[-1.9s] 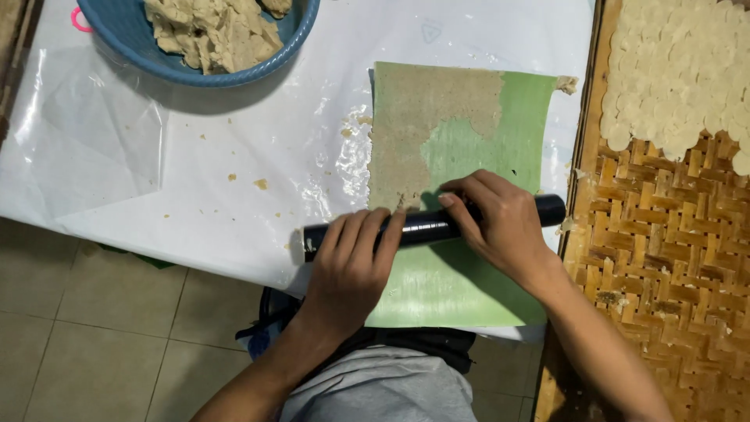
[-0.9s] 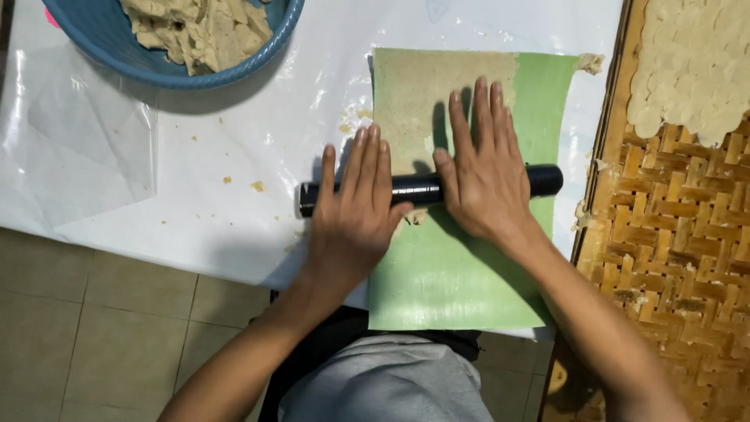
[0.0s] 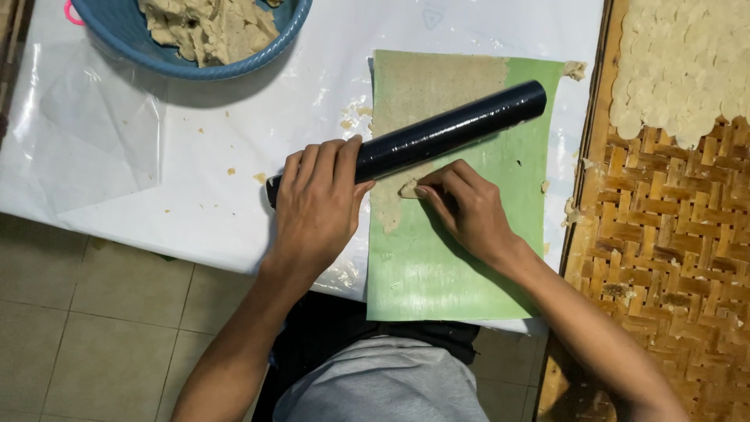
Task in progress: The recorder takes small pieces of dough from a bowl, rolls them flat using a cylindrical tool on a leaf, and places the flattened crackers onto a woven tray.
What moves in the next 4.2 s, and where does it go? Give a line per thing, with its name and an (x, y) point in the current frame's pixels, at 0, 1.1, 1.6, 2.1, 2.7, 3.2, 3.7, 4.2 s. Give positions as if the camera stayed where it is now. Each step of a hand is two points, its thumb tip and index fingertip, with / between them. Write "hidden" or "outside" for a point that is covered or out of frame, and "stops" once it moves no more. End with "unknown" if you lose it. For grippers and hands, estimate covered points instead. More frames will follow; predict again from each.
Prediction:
black cylindrical roller: (407, 145) (412, 148) (411, 161) (414, 195) (429, 183) (432, 102) (431, 141) (434, 125)
light green leaf sheet with flattened dough: (458, 188) (458, 188) (458, 188) (458, 188) (452, 183) (458, 141) stops
left hand: (373, 177)/(357, 138) (394, 130)/(369, 80) (389, 139)/(363, 87) (385, 195)/(357, 143) (367, 189)/(386, 151) (402, 105)/(383, 85) (401, 159)/(375, 100) (402, 125)/(376, 69)
right hand: (422, 186)/(422, 183) (432, 88)/(450, 39) (443, 99)/(474, 48) (456, 170)/(469, 125) (421, 316)/(407, 271) (443, 54)/(444, 18) (429, 125)/(444, 74) (435, 99)/(454, 47)

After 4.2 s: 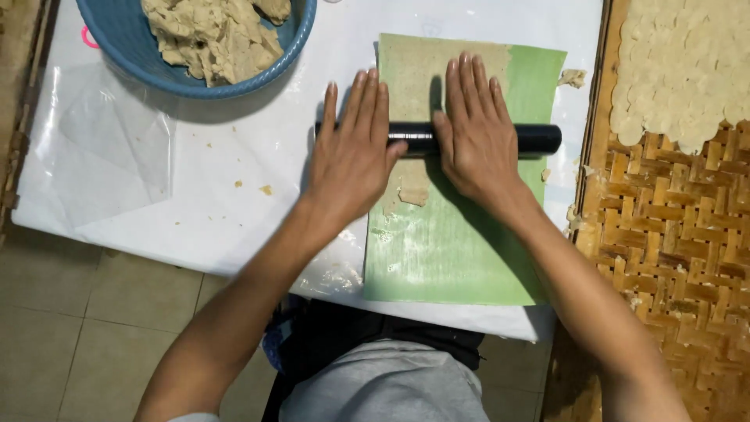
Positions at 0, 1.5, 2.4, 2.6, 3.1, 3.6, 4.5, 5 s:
black cylindrical roller: (437, 138) (432, 234) (429, 167) (432, 146) (434, 191) (432, 243) (443, 255) (441, 259)
small rough lump of dough: (572, 79) (572, 79) (572, 79) (572, 79) (572, 79) (572, 79) (557, 96) (376, 195)
left hand: (406, 139)/(380, 85) (394, 269)/(386, 225) (369, 159)/(390, 140) (375, 162)/(383, 133) (402, 194)/(381, 142) (402, 295)/(389, 248) (388, 265)/(396, 245) (389, 271)/(405, 246)
right hand: (437, 113)/(456, 62) (467, 264)/(475, 224) (462, 217)/(461, 187) (453, 102)/(470, 71) (450, 187)/(469, 141) (446, 298)/(465, 254) (555, 99)/(563, 95) (392, 194)/(387, 194)

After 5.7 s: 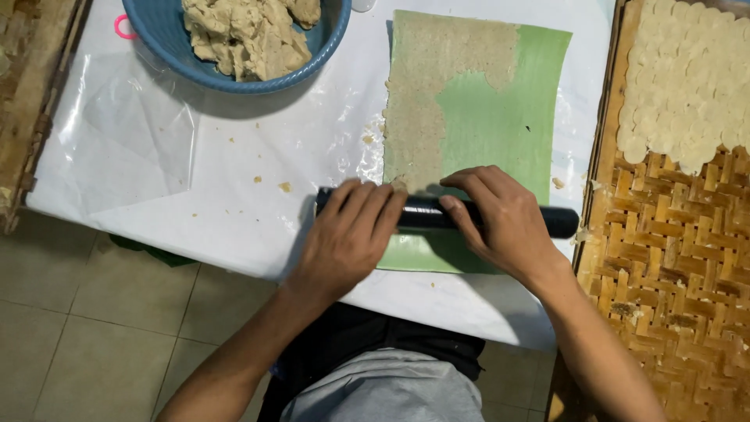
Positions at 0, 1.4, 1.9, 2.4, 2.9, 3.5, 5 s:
black cylindrical roller: (448, 213) (436, 173) (438, 179) (437, 195) (440, 177) (428, 197) (434, 251)
left hand: (398, 210)/(401, 189) (413, 137)/(398, 90) (407, 159)/(392, 109) (404, 210)/(390, 155) (411, 162)/(391, 110) (397, 131)/(372, 82) (393, 261)/(384, 215)
right hand: (448, 197)/(446, 185) (447, 133)/(463, 94) (447, 153)/(464, 114) (442, 200)/(458, 156) (443, 160)/(467, 114) (465, 134)/(493, 101) (446, 265)/(458, 231)

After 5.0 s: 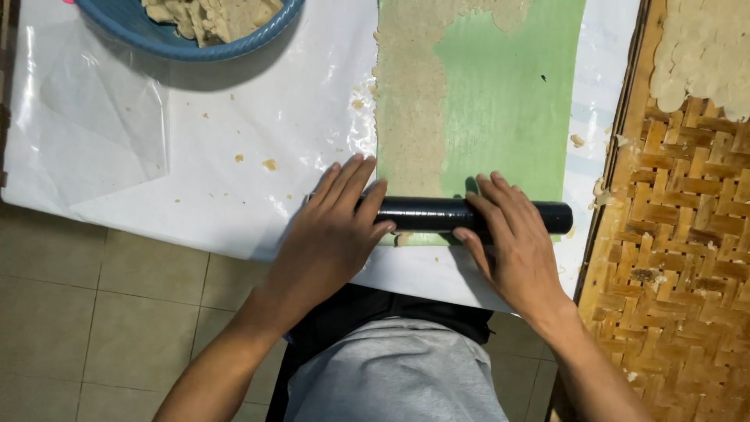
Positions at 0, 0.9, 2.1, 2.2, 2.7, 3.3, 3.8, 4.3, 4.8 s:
black cylindrical roller: (439, 215) (442, 153) (430, 132) (426, 171) (418, 195) (403, 140) (421, 165) (392, 132) (359, 109)
left hand: (394, 227)/(382, 177) (416, 118)/(391, 67) (355, 200)/(333, 147) (360, 214)/(354, 175) (388, 223)/(363, 171) (372, 126)/(340, 73) (392, 198)/(370, 159) (374, 192)/(325, 141) (341, 187)/(295, 139)
right hand: (453, 228)/(467, 190) (460, 141)/(477, 109) (417, 184)/(420, 182) (450, 202)/(449, 200) (414, 192)/(419, 135) (404, 39)/outside (439, 171)/(431, 124) (357, 130)/(342, 85) (382, 50)/(353, 34)

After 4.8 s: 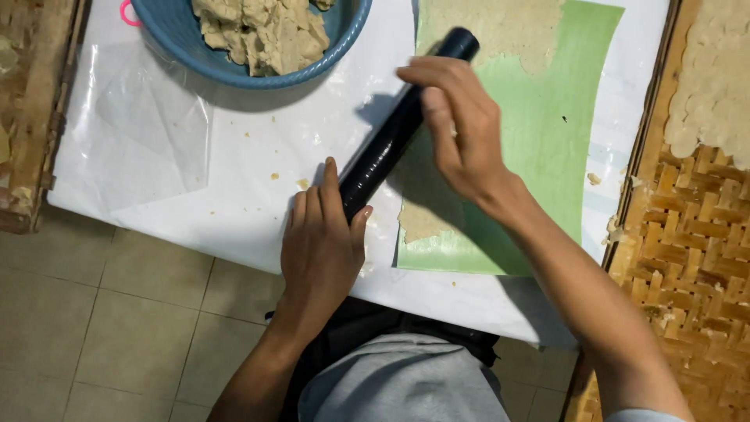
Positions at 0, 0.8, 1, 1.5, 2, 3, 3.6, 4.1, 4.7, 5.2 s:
black cylindrical roller: (391, 140) (354, 116) (365, 114) (440, 128) (437, 205) (463, 193) (455, 242) (424, 213) (288, 152) (333, 166)
left hand: (366, 211)/(328, 163) (345, 220)/(311, 183) (351, 219)/(318, 181) (382, 220)/(352, 170) (406, 257)/(393, 218) (406, 193)/(435, 162) (417, 271)/(417, 220) (357, 261)/(335, 211) (324, 260)/(261, 212) (358, 268)/(298, 202)
right hand: (429, 91)/(401, 75) (421, 192)/(427, 183) (421, 203)/(414, 198) (414, 202)/(412, 198) (439, 210)/(431, 167) (484, 147)/(506, 103) (467, 271)/(492, 228) (460, 269)/(454, 234) (388, 232)/(402, 182) (411, 190)/(422, 177)

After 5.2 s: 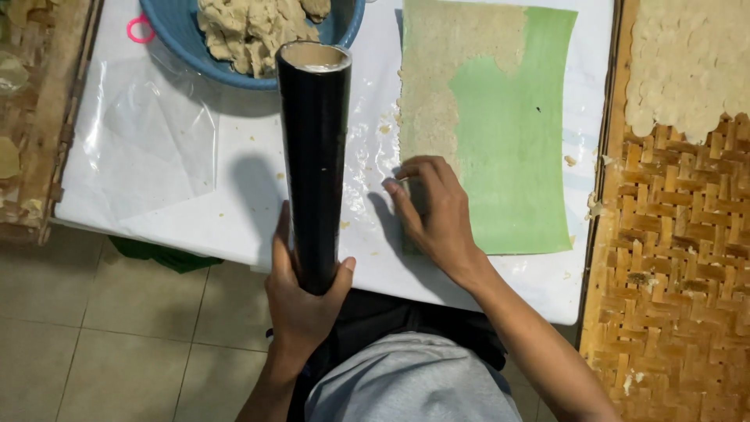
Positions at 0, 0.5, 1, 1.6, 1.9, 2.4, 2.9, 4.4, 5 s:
black cylindrical roller: (315, 173) (322, 194) (341, 204) (320, 207) (307, 207) (373, 169) (390, 145) (333, 117) (330, 121)
left hand: (346, 267)/(285, 209) (356, 288)/(379, 200) (381, 287)/(365, 189) (371, 277)/(337, 191) (355, 277)/(354, 269) (351, 235)/(319, 205) (389, 178)/(365, 147) (337, 169)/(297, 139) (335, 164)/(295, 136)
right hand: (388, 188)/(397, 176) (374, 205)/(374, 178) (445, 121)/(451, 114) (408, 44)/(411, 36) (419, 31)/(413, 11) (429, 92)/(416, 75) (402, 126)/(385, 84) outside (243, 9)/outside

